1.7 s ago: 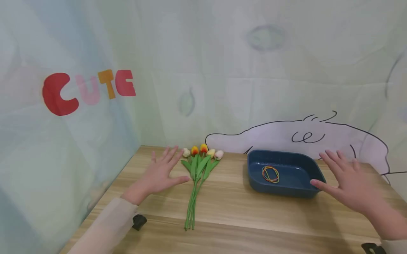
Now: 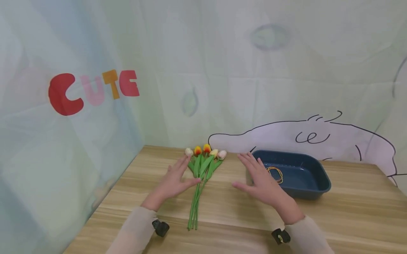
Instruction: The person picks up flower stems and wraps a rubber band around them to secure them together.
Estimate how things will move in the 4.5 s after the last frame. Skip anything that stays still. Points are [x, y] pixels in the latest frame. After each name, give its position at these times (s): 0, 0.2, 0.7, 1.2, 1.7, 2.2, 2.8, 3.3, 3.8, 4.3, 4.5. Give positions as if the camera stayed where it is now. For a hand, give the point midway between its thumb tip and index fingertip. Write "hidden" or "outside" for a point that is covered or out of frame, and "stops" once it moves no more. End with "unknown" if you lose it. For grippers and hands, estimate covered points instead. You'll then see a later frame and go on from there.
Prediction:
left hand: [188, 165] [190, 166] [192, 166] [194, 168] [193, 172] [193, 174] [196, 184] [194, 186] [193, 186] [193, 188] [194, 189]
right hand: [227, 168] [221, 169] [211, 168] [202, 172] [198, 179] [196, 182] [191, 189] [190, 191] [191, 189] stops

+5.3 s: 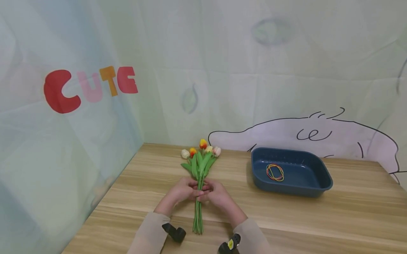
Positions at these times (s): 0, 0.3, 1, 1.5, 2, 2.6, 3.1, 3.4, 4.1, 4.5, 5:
bunch of artificial tulips: [200, 177] [201, 175] [206, 171] [211, 167] [211, 162] [205, 160] [204, 160] [205, 162] [202, 162] [203, 163] [205, 167]
left hand: [196, 190] [197, 188] [202, 185] [209, 182] [211, 179] [210, 174] [210, 175] [212, 175] [205, 167] [206, 168] [210, 176]
right hand: [193, 187] [194, 186] [197, 184] [203, 180] [211, 179] [209, 190] [211, 194] [213, 198] [213, 197] [215, 199] [218, 205]

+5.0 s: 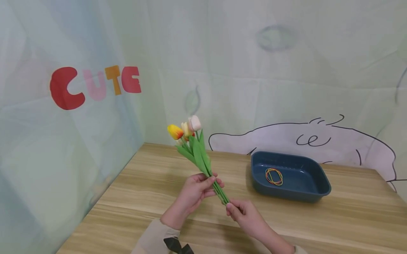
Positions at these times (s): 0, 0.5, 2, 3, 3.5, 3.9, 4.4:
right hand: [217, 207] [219, 207] [258, 168] [265, 171] [263, 173] [262, 176] [262, 177]

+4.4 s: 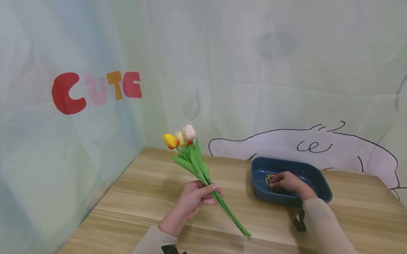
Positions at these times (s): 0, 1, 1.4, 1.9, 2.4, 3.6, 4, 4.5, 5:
bunch of artificial tulips: [204, 177] [205, 178] [204, 177] [203, 176] [201, 175] [197, 173] [195, 171] stops
yellow rubber band: [274, 182] [274, 182] [274, 181] [275, 178] [276, 177] [262, 200] [260, 213] [256, 217] [252, 218]
left hand: [210, 186] [210, 187] [209, 186] [209, 185] [207, 183] [204, 179] [202, 177] stops
right hand: [263, 184] [264, 186] [268, 181] [272, 172] [270, 168] [258, 191] [257, 202] [254, 205] [248, 206]

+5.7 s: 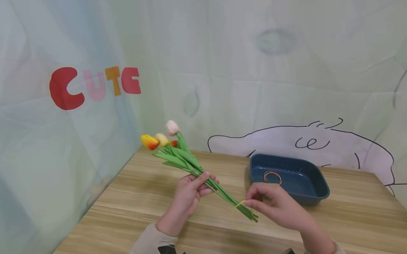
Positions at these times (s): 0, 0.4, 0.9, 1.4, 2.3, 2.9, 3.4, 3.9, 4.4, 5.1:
bunch of artificial tulips: [195, 168] [199, 171] [204, 174] [209, 177] [216, 184] [221, 189] [223, 192] [225, 193] [226, 193] [207, 178]
yellow rubber band: [243, 214] [242, 213] [246, 212] [249, 210] [242, 202] [241, 203] [240, 204] [241, 201] [244, 198] [244, 194]
left hand: [202, 173] [206, 177] [210, 181] [215, 184] [221, 192] [225, 197] [228, 200] [230, 203] [231, 207] [211, 190]
right hand: [239, 203] [238, 199] [239, 193] [237, 189] [234, 184] [231, 182] [229, 180] [232, 174] [237, 169] [261, 181]

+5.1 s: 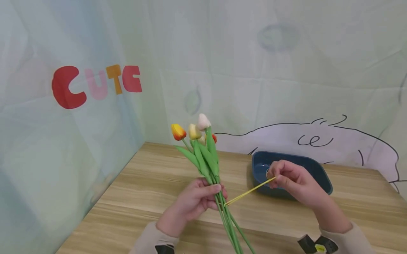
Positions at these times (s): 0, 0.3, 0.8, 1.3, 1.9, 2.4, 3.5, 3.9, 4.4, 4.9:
bunch of artificial tulips: [211, 176] [204, 172] [192, 165] [185, 163] [190, 163] [204, 169] [186, 161] [181, 160] [193, 163] [207, 172]
yellow rubber band: [248, 192] [241, 190] [218, 184] [206, 197] [217, 194] [243, 189] [209, 183] [208, 193] [227, 193] [239, 197]
left hand: [214, 188] [207, 180] [198, 167] [193, 164] [200, 168] [213, 180] [189, 161] [188, 161] [201, 170] [212, 182]
right hand: [265, 179] [256, 186] [216, 196] [193, 219] [214, 211] [259, 175] [207, 205] [202, 213] [236, 197] [253, 185]

